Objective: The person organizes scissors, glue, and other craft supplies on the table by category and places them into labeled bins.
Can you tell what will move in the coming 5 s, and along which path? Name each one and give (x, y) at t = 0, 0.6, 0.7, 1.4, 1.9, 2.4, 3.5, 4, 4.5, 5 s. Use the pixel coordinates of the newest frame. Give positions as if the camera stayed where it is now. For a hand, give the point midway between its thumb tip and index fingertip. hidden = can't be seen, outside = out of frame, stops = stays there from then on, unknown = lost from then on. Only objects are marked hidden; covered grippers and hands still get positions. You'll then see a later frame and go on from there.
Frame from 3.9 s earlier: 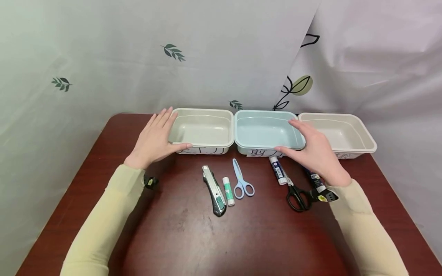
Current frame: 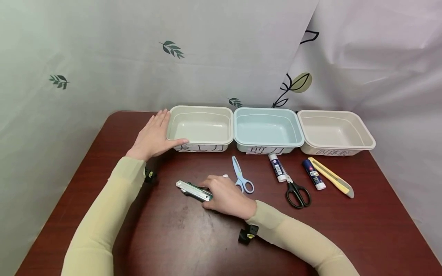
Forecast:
silver and green utility knife: (195, 192) (200, 182) (202, 176) (211, 117) (199, 108) (201, 129) (204, 133) stops
right hand: (197, 198) (201, 187) (203, 181) (210, 120) (198, 109) (200, 129) (201, 104) (225, 106) (252, 117) (275, 132)

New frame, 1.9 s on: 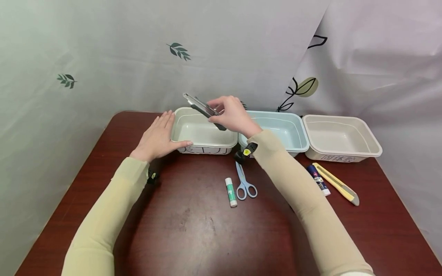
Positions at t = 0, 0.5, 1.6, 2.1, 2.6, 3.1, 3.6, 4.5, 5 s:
silver and green utility knife: (205, 110) (206, 131) (209, 135) stops
right hand: (203, 111) (205, 131) (207, 106) (231, 109) (258, 121) (281, 136) (297, 159) (296, 194) (295, 198)

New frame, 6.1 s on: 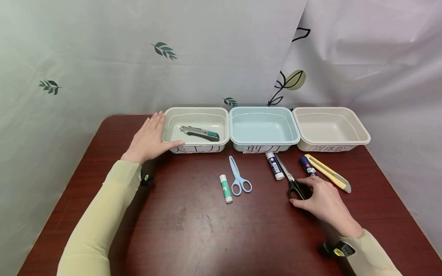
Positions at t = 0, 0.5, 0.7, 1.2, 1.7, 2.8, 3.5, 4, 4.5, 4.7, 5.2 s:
black-handled scissors: (293, 182) (293, 181) (289, 181) (279, 179) (275, 178) (297, 173) (288, 151) (269, 122) (262, 126) (261, 129) (262, 134)
right hand: (295, 192) (295, 191) (291, 192) (281, 190) (277, 189) (299, 183) (294, 161) (274, 129) (266, 130) stops

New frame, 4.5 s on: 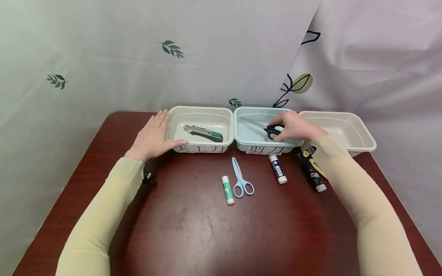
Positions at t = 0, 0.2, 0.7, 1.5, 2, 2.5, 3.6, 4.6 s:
yellow utility knife: (320, 171) (320, 171) (320, 171) (320, 171) (320, 171) (320, 171) (320, 171) (335, 178)
right hand: (271, 133) (269, 134) (271, 131) (290, 109) (300, 117) (318, 134) (342, 171) (337, 185)

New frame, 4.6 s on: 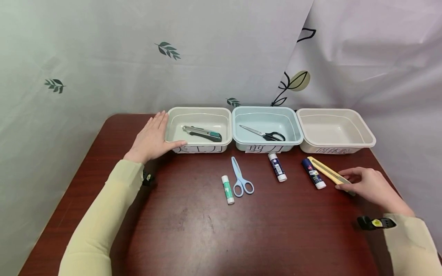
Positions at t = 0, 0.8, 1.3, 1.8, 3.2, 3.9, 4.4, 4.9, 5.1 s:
yellow utility knife: (331, 175) (330, 173) (329, 172) (326, 170) (284, 170) (264, 175) (251, 178) (241, 174) (235, 162)
right hand: (337, 182) (338, 182) (338, 181) (334, 179) (290, 175) (270, 179) (257, 182) (247, 178) (241, 166)

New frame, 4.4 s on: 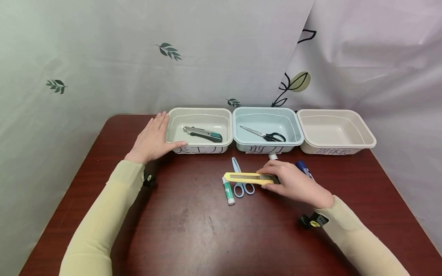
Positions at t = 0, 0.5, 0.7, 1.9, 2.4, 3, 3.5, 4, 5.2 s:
yellow utility knife: (251, 179) (242, 174) (235, 163) (199, 133) (200, 139) stops
right hand: (257, 182) (248, 178) (241, 166) (204, 133) (203, 134) (203, 118) (210, 118) (223, 128) (240, 165)

